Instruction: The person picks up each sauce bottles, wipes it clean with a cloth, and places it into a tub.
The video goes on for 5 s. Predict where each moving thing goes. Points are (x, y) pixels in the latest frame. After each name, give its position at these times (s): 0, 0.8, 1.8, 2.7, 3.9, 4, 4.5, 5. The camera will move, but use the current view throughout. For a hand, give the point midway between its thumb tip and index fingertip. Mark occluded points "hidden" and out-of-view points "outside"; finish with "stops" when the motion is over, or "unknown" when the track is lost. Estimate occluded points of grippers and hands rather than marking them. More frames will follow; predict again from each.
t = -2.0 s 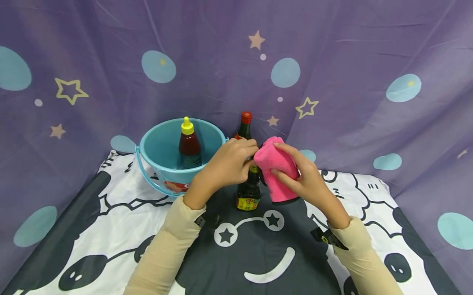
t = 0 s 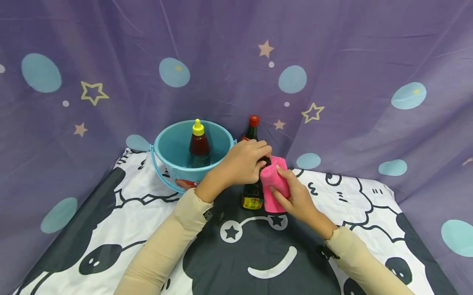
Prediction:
pink cloth: (274, 184) (273, 187) (266, 194) (273, 203) (268, 169) (267, 169) (267, 169) (268, 175)
left hand: (260, 160) (260, 160) (255, 156) stops
right hand: (268, 179) (266, 183) (260, 192) (265, 200) (264, 162) (261, 162) (258, 165) (260, 171)

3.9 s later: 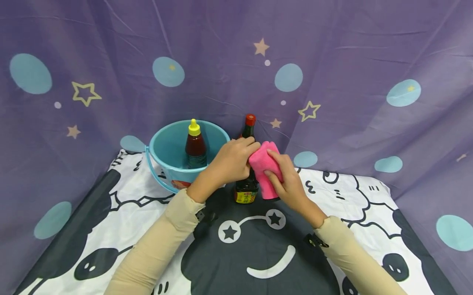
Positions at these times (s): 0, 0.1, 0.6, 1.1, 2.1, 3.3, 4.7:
pink cloth: (265, 169) (264, 169) (265, 169) (265, 175) (266, 193) (268, 195) (265, 166)
right hand: (261, 161) (258, 161) (256, 165) (257, 170) (256, 189) (258, 191) (258, 165)

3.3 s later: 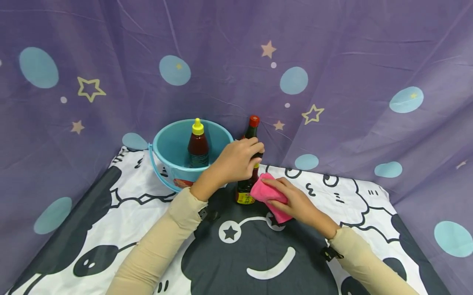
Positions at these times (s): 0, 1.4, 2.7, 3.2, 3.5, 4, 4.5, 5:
pink cloth: (271, 196) (268, 167) (267, 186) (267, 190) (268, 194) (269, 195) (270, 196) (279, 181)
right hand: (261, 192) (261, 166) (258, 186) (259, 190) (261, 193) (262, 195) (263, 195) (273, 179)

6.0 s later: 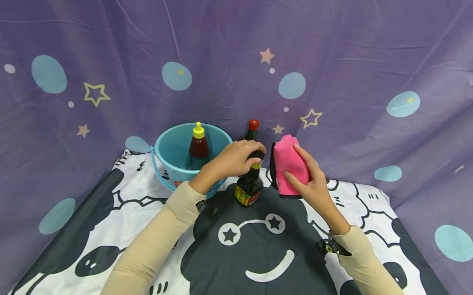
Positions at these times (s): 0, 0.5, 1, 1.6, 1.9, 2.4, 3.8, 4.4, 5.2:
pink cloth: (290, 166) (271, 168) (267, 170) (263, 181) (263, 183) (262, 186) (265, 196) (269, 202) (281, 169)
right hand: (285, 161) (266, 170) (261, 173) (257, 184) (258, 186) (258, 189) (258, 199) (262, 205) (275, 171)

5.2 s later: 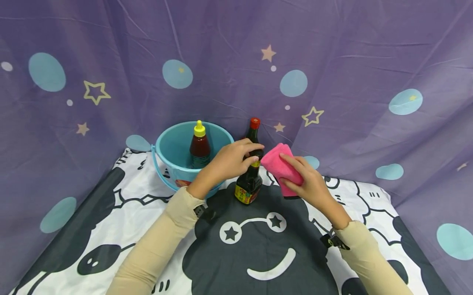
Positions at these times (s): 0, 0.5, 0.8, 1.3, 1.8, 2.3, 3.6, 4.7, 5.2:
pink cloth: (282, 168) (281, 159) (274, 163) (270, 167) (270, 169) (269, 176) (268, 193) (270, 198) (269, 202)
right hand: (277, 169) (274, 159) (266, 163) (263, 168) (263, 170) (261, 178) (261, 196) (263, 201) (262, 205)

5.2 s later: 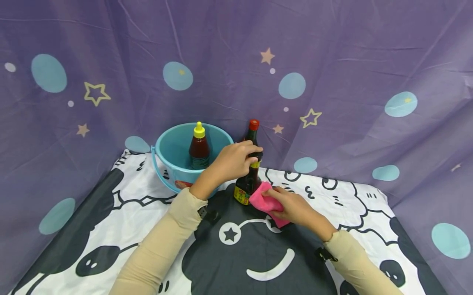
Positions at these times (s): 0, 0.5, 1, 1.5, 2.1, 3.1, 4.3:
pink cloth: (268, 202) (268, 204) (269, 203) (279, 183) (282, 162) (274, 162) (271, 174)
right hand: (261, 205) (261, 207) (263, 206) (274, 184) (275, 161) (267, 162) (263, 175)

